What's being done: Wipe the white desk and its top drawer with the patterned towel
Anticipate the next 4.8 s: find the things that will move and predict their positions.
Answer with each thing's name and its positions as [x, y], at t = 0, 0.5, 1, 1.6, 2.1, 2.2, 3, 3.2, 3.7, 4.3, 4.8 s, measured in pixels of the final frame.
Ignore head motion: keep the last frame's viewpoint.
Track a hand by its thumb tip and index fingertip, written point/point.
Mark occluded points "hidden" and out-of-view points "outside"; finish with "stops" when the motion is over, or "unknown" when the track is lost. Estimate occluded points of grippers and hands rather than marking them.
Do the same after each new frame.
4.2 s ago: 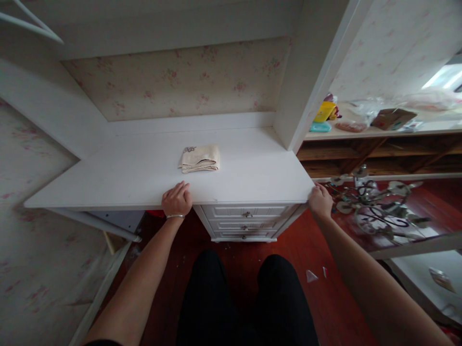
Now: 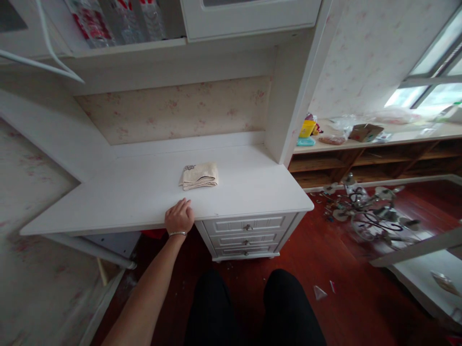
folded cream patterned towel: [199, 176] [199, 176] [199, 176] [203, 206] [203, 203] [203, 204] [203, 204] [202, 206] [231, 235] [239, 252] [246, 244]
white-fronted wooden drawer: [247, 225] [247, 225] [247, 225] [246, 226] [257, 257] [260, 268] [275, 335] [276, 340] outside outside outside
left hand: [187, 209]/[190, 201] [190, 202]/[192, 200] [204, 191]/[206, 189] [202, 227]/[207, 206] [194, 219]/[207, 206] [194, 218]/[207, 206] [197, 221]/[207, 206] [197, 220]/[207, 206] [232, 256]/[237, 238] [241, 274]/[243, 249] [256, 266]/[257, 242]

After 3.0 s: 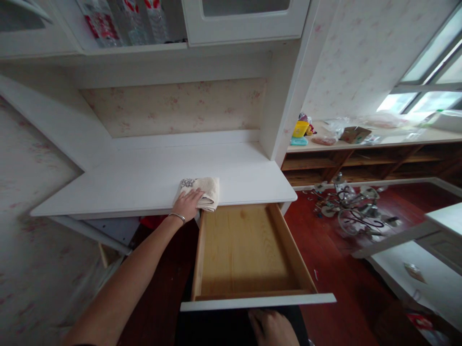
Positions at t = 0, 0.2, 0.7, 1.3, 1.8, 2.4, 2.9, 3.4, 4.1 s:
folded cream patterned towel: [200, 192] [199, 194] [224, 218] [231, 235] [237, 228] [266, 248] [247, 252] [226, 257] [251, 228]
white-fronted wooden drawer: [256, 298] [256, 301] [259, 309] [261, 319] [262, 320] [266, 317] stops
left hand: [194, 207]/[204, 194] [194, 206]/[203, 194] [223, 235]/[229, 221] [231, 254]/[234, 233] [245, 247]/[247, 228] [277, 268]/[278, 257] unknown

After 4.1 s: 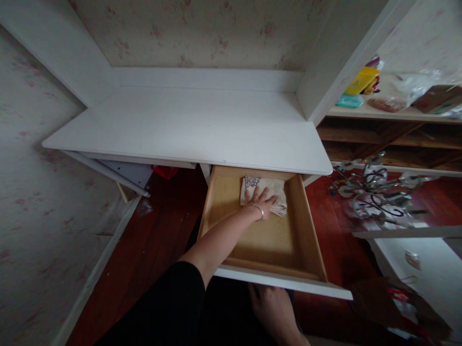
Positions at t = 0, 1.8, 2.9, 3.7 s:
folded cream patterned towel: [263, 195] [256, 197] [242, 232] [248, 194]
left hand: [270, 214]/[276, 197] [253, 213]/[267, 202] [235, 245]/[250, 239] [242, 211]/[258, 199]

